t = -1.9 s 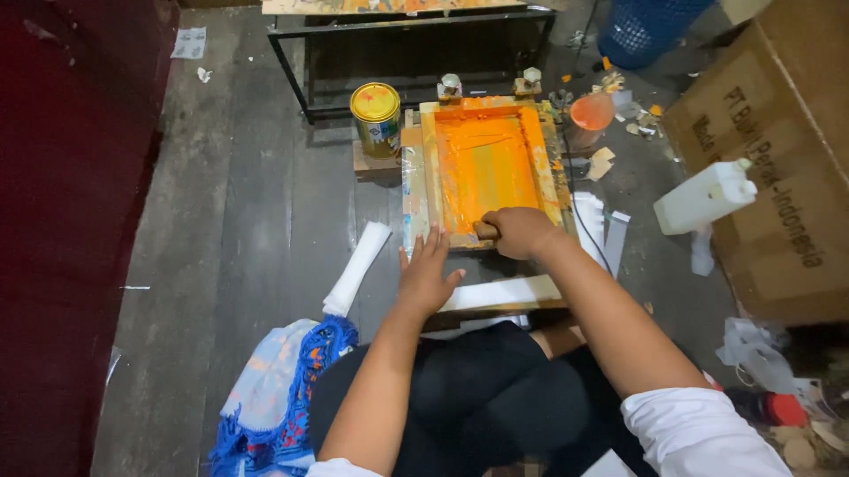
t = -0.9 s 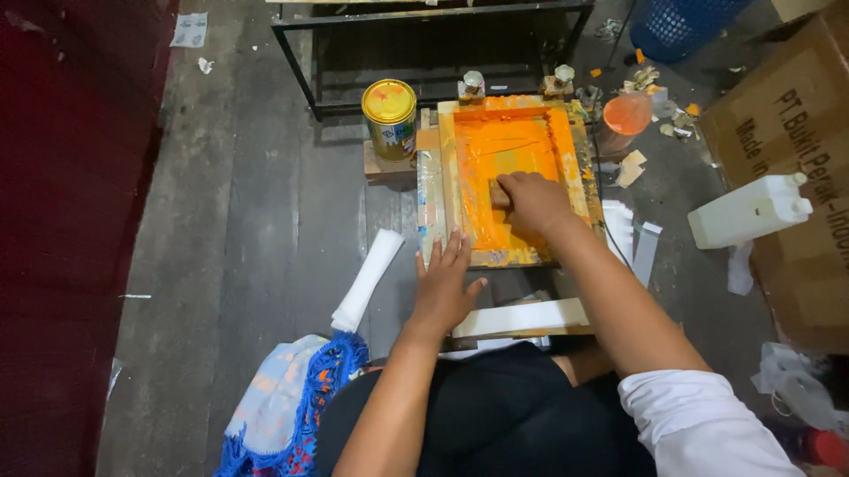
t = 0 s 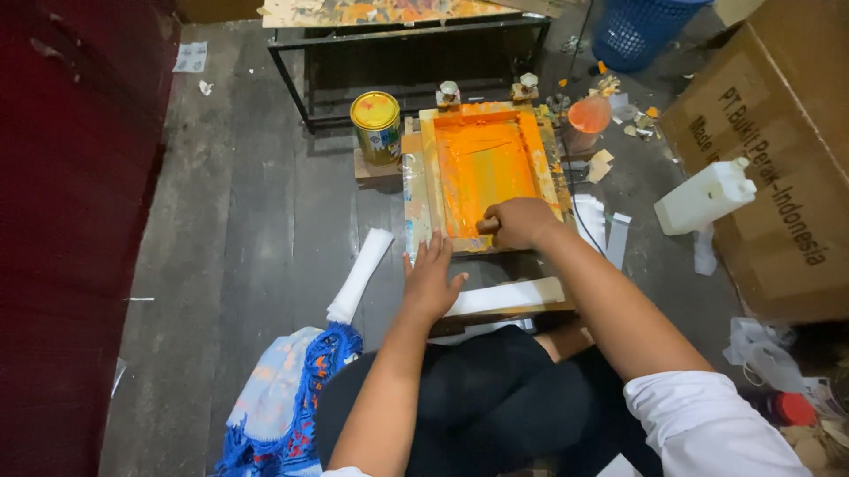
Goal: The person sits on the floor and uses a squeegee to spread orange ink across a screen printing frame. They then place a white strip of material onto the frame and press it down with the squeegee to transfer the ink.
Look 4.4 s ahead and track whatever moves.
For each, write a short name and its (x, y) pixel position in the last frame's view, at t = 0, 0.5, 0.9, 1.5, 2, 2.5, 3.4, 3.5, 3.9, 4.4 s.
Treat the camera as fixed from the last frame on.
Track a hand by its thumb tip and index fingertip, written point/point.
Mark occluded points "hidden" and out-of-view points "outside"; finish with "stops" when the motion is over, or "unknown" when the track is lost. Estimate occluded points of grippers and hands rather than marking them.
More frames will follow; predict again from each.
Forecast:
wooden squeegee: (496, 225) (487, 201) (526, 233) (547, 233) (550, 232) (535, 234) (561, 196) (560, 195) (560, 195) (556, 206)
wooden printing screen with orange ink: (490, 176) (490, 179) (488, 180) (492, 181) (499, 179) (494, 181) (506, 160) (505, 160) (507, 159) (503, 166)
translucent white strip: hidden hidden hidden hidden hidden hidden (497, 240) (494, 233) (488, 233) (488, 262)
left hand: (464, 274)/(447, 239) (464, 267)/(448, 232) (460, 268)/(448, 240) (444, 263)/(440, 253) (443, 263)/(439, 267) (450, 265)/(443, 273) (498, 277)/(495, 254) (495, 269)/(499, 241) (486, 264)/(489, 245) (438, 275)/(451, 270)
right hand: (501, 241)/(489, 219) (492, 228)/(481, 191) (540, 252)/(521, 220) (544, 255)/(537, 216) (538, 261)/(530, 212) (531, 255)/(525, 212) (535, 223)/(568, 185) (533, 223)/(574, 182) (534, 222)/(574, 181) (534, 230)/(560, 194)

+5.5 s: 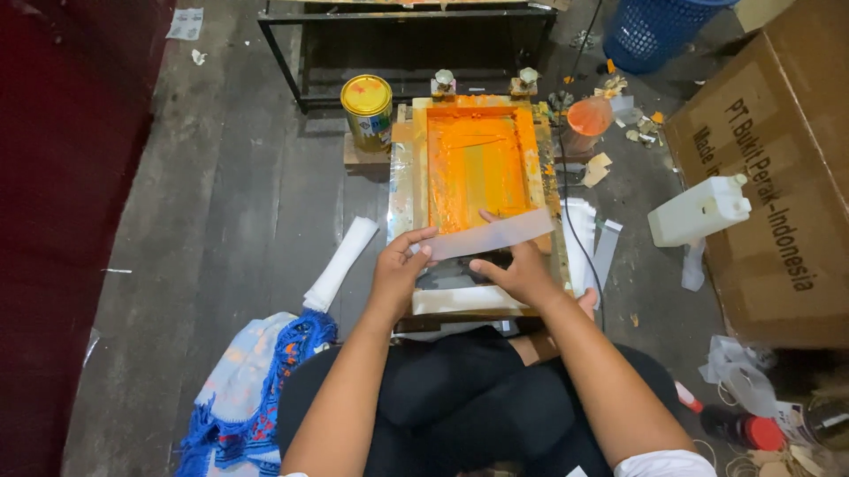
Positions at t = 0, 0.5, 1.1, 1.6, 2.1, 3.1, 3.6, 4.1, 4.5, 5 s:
translucent white strip: (484, 236) (511, 251) (499, 249) (463, 243) (448, 240) (423, 258) (425, 258) (450, 249) (476, 236) (477, 233)
left hand: (428, 249)/(434, 228) (452, 268)/(452, 252) (441, 260)/(442, 245) (409, 246)/(409, 230) (390, 241)/(388, 226) (455, 260)/(452, 233) (453, 260)/(455, 239) (444, 256)/(444, 234) (437, 253)/(436, 229) (418, 241)/(422, 229)
right hand: (471, 263)/(482, 212) (465, 258)/(458, 241) (481, 247)/(471, 234) (495, 233)/(484, 220) (505, 227)/(492, 218) (479, 260)/(474, 242) (484, 256)/(482, 247) (505, 236)/(504, 229) (528, 221)/(528, 214) (533, 219)/(536, 212)

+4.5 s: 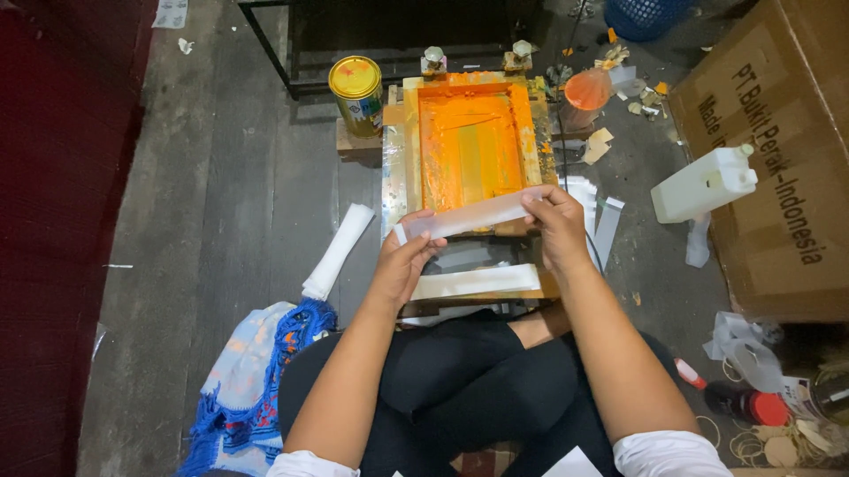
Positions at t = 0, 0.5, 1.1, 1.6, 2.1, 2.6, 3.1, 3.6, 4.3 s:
left hand: (431, 234)/(430, 210) (411, 223)/(416, 211) (404, 223)/(403, 212) (400, 223)/(403, 212) (399, 225)/(404, 214) (401, 230)/(407, 213) (410, 228)/(407, 209) (412, 225)/(405, 212) (406, 227)/(401, 213)
right hand: (523, 199)/(524, 192) (528, 196)/(531, 189) (526, 199)/(528, 192) (530, 199)/(529, 190) (541, 202)/(532, 194) (537, 197)/(535, 195) (526, 200)/(543, 172) (526, 202)/(539, 181) (528, 200)/(526, 187)

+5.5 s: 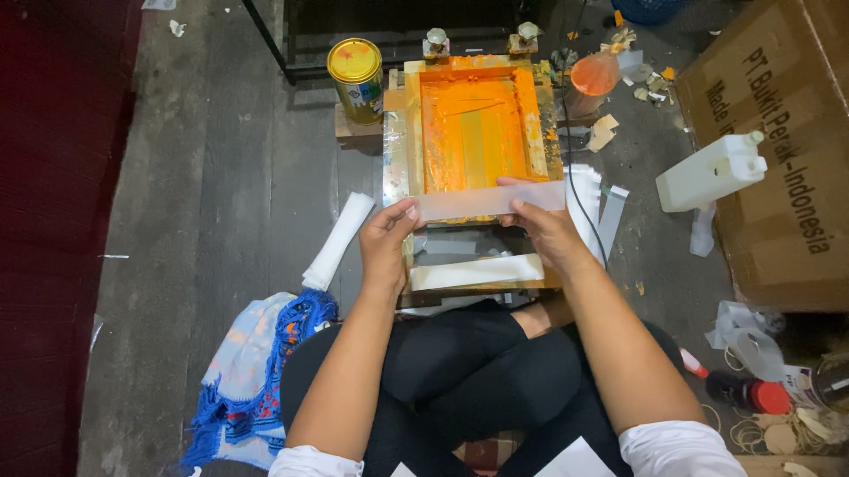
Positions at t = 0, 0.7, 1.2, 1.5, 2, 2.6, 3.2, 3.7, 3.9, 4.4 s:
translucent white strip: (488, 201) (529, 218) (533, 224) (524, 223) (492, 224) (460, 217) (441, 208) (439, 206) (442, 204) (438, 212)
left hand: (415, 214)/(409, 201) (454, 233)/(451, 213) (462, 242)/(459, 226) (453, 232)/(445, 225) (430, 220)/(417, 212) (403, 209)/(385, 196) (382, 206)/(370, 199) (381, 200)/(376, 192) (382, 199)/(381, 189) (418, 209)/(411, 187)
right hand: (513, 200)/(502, 179) (476, 224)/(468, 210) (469, 233)/(459, 215) (471, 228)/(462, 211) (476, 223)/(468, 206) (477, 220)/(471, 200) (498, 204)/(491, 189) (504, 200)/(498, 185) (508, 197)/(501, 185) (501, 204)/(496, 190)

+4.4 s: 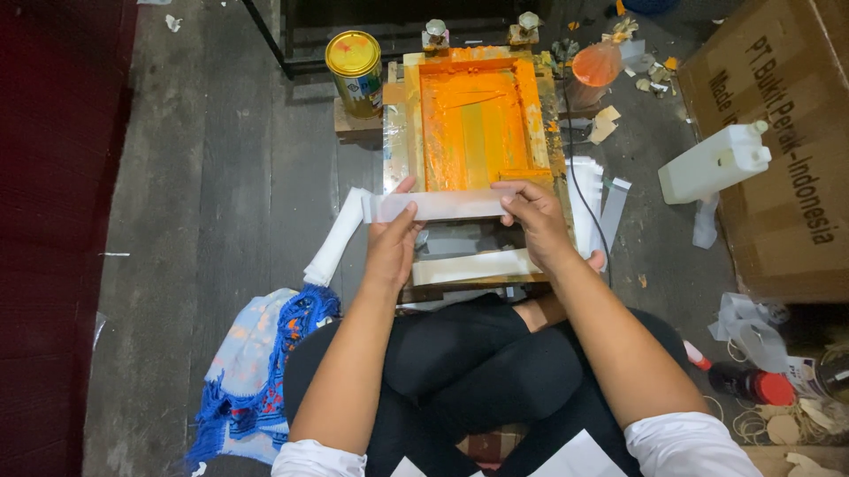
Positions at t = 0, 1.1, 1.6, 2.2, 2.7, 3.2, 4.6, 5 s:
translucent white strip: (438, 205) (420, 234) (433, 230) (465, 219) (482, 213) (481, 213) (494, 207) (497, 204)
left hand: (417, 203)/(410, 180) (464, 234)/(467, 213) (461, 232)/(463, 211) (457, 228)/(455, 203) (455, 225)/(449, 201) (456, 226)/(449, 201) (446, 224)/(442, 198) (430, 221)/(426, 202)
right hand: (502, 197)/(496, 184) (480, 233)/(482, 219) (495, 222)/(498, 207) (527, 207)/(532, 192) (547, 203)/(552, 184) (546, 202)/(550, 183) (559, 199)/(562, 176) (561, 197)/(565, 174)

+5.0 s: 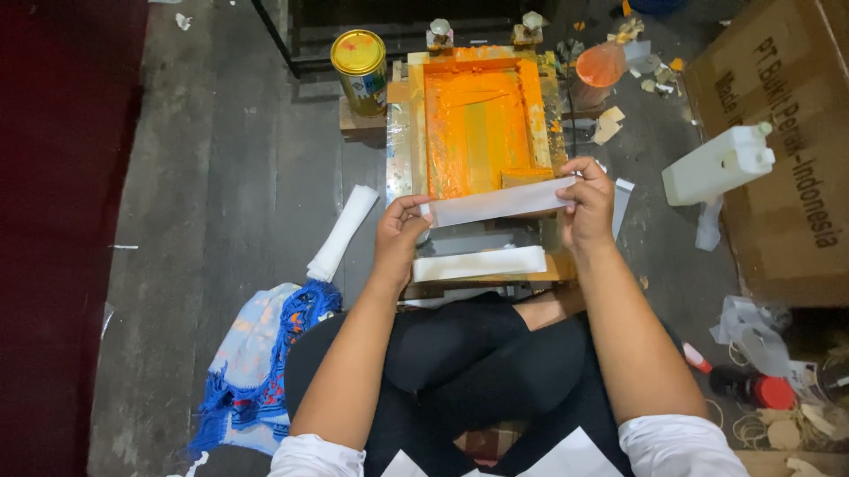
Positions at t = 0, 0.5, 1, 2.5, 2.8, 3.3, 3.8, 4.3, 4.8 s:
translucent white strip: (499, 201) (476, 203) (464, 220) (342, 218) (345, 226) (346, 233) stops
left hand: (432, 218)/(429, 199) (407, 220)/(401, 202) (396, 244)/(392, 231) (318, 258)/(326, 249) (323, 267)/(328, 259) (341, 269)/(310, 258) (333, 275)/(323, 265) stops
right hand: (563, 195)/(567, 172) (539, 197)/(540, 175) (524, 210)/(529, 185) (370, 180)/(358, 178) (365, 191)/(361, 189) (373, 206)/(359, 187) (379, 209)/(360, 195) (380, 210)/(360, 194) (374, 209)/(367, 196)

